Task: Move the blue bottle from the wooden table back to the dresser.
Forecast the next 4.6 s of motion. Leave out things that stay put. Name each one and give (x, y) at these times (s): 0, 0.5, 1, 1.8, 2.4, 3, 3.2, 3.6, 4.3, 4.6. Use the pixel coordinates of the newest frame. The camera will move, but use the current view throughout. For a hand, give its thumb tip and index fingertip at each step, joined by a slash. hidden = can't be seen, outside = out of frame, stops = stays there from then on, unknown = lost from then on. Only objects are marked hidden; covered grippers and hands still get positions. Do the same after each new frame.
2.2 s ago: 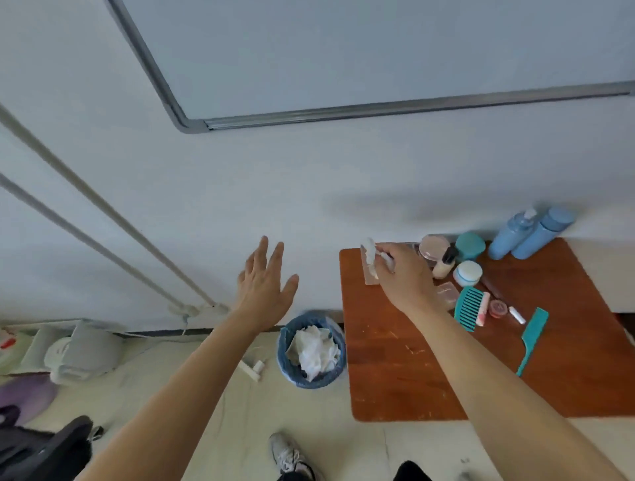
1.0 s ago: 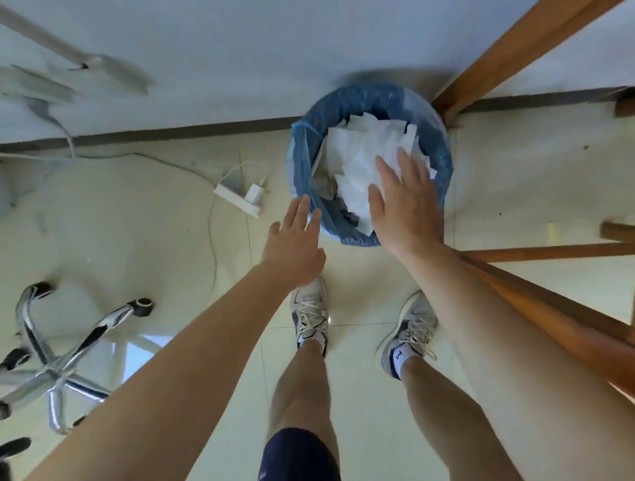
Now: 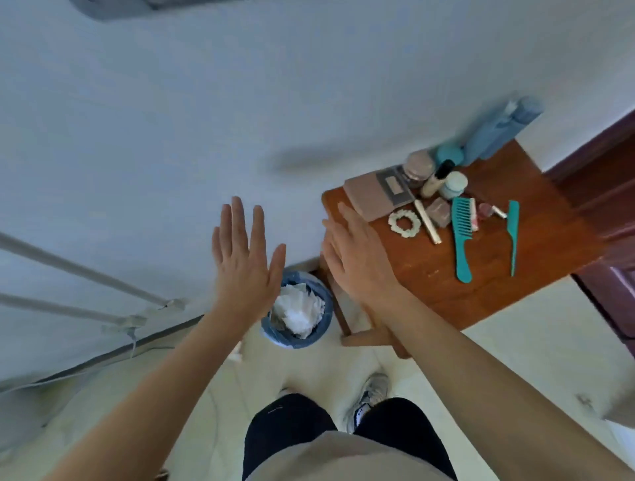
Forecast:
blue pump bottle: (486, 134) (486, 134) (486, 134) (508, 123) outside outside hidden hidden outside outside
blue bottle with round cap: (510, 128) (510, 128) (510, 128) (548, 123) outside hidden hidden hidden hidden outside
left hand: (278, 246)/(253, 211) (413, 200)/(394, 158) (511, 142)/(490, 113) (532, 121)/(505, 110) outside unknown
right hand: (328, 241)/(330, 218) (495, 190)/(517, 171) (534, 128)/(559, 107) (549, 114)/(560, 108) outside unknown

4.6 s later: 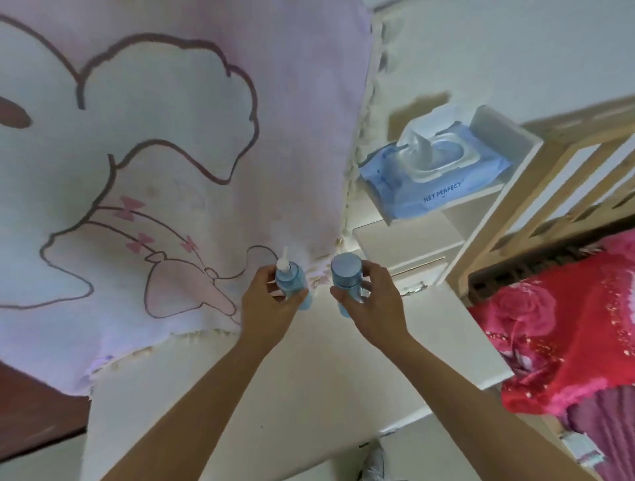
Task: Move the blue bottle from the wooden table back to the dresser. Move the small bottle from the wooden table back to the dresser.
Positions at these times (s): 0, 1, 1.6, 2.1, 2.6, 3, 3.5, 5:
blue pump bottle: (292, 282) (315, 286) stops
left hand: (306, 290)/(286, 272) (322, 294)/(312, 278) (256, 338)/(233, 313) unknown
right hand: (333, 289)/(355, 265) (334, 283)/(348, 268) (305, 305)/(316, 268) outside unknown

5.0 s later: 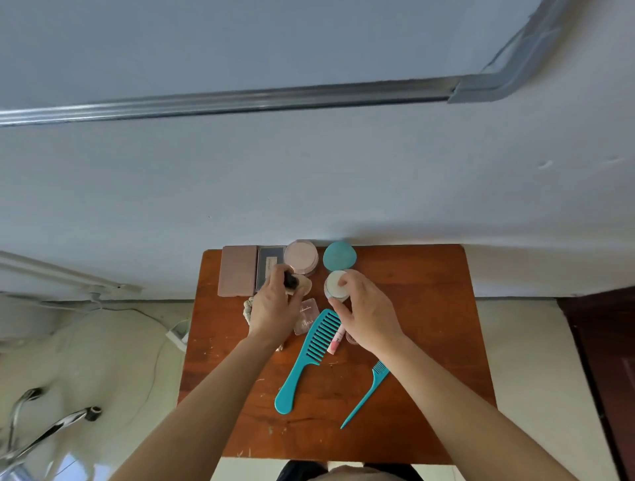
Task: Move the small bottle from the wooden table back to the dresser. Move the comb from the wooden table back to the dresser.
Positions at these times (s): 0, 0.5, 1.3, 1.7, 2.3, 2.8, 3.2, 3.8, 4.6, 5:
small beige bottle with black cap: (297, 284) (305, 223) hidden hidden hidden hidden hidden hidden hidden hidden
small white-lidded jar: (337, 286) (483, 274) hidden hidden hidden hidden hidden hidden hidden hidden
left hand: (306, 286)/(292, 273) (338, 232)/(299, 195) unknown
right hand: (331, 302)/(342, 280) (448, 292)/(496, 258) unknown

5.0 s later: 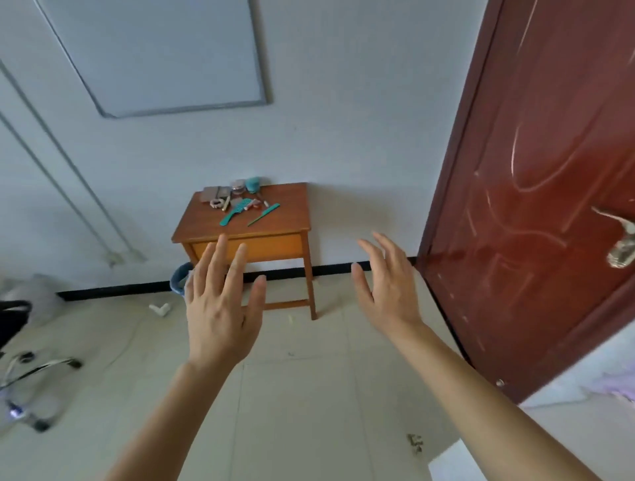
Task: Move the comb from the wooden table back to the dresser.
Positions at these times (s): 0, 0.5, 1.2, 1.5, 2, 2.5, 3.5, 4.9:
teal wide-tooth comb: (235, 211) (235, 211) (235, 211) (235, 211) (239, 208) (239, 197) (350, 114) outside
teal tail comb: (265, 213) (265, 213) (265, 213) (265, 213) (262, 214) (268, 211) (376, 146) outside
left hand: (257, 279)/(242, 249) (219, 211)/(198, 187) (229, 185)/(217, 172) (233, 194)/(228, 185) (234, 213)/(237, 209) (235, 203)/(236, 199) (352, 131)/(353, 126) outside
right hand: (358, 266)/(363, 243) (268, 207)/(274, 190) (259, 180)/(265, 168) (259, 191)/(267, 183) (255, 212)/(261, 212) (265, 207)/(272, 209) (377, 154)/(389, 147) unknown

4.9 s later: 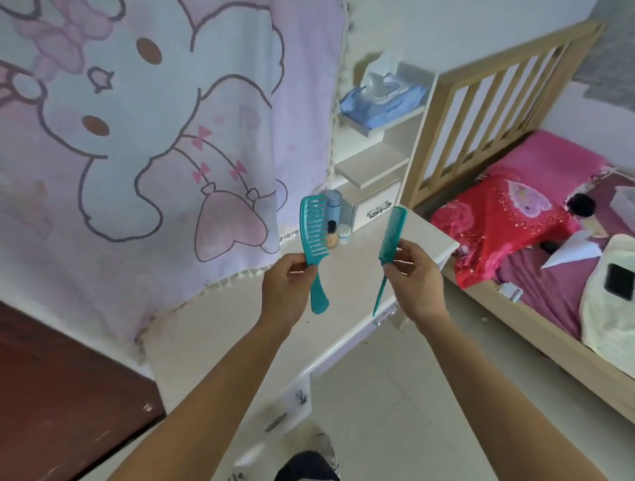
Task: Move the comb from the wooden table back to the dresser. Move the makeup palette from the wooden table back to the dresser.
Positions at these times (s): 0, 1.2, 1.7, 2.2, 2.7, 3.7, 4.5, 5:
teal wide-tooth comb: (315, 253) (309, 265) stops
teal tail comb: (389, 256) (321, 270) (327, 257) (319, 246) stops
left hand: (311, 265)/(313, 259) (311, 267)/(304, 264) (284, 253)/(275, 249) (189, 330)/(122, 348) unknown
right hand: (387, 263)/(390, 242) (329, 250)/(319, 250) (314, 227)/(308, 231) (201, 251)/(169, 242) unknown

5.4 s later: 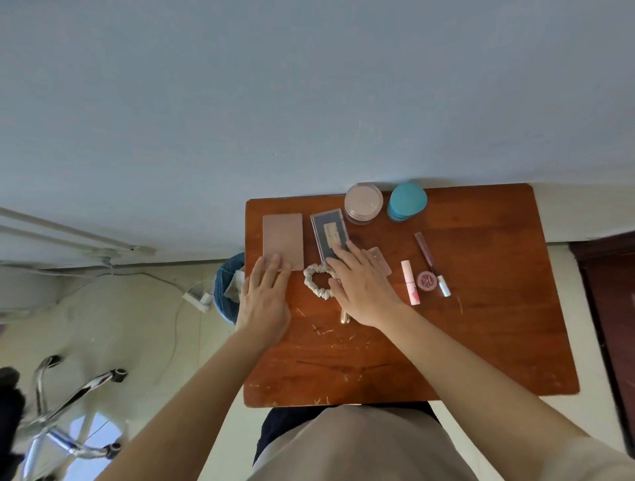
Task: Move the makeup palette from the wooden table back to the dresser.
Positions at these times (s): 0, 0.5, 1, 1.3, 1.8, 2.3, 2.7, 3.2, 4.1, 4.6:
pinkish-brown makeup palette: (283, 241) (277, 252) (262, 220) (294, 175) outside hidden hidden hidden outside outside
dark makeup palette with label: (330, 236) (327, 238) (355, 211) (443, 215) outside hidden hidden hidden outside outside
left hand: (284, 293)/(287, 260) (301, 271)/(279, 252) (286, 248)/(258, 221) (314, 238)/(276, 181) outside unknown
right hand: (330, 277)/(327, 256) (320, 259)/(332, 234) (341, 235)/(356, 215) (403, 250)/(441, 226) outside unknown

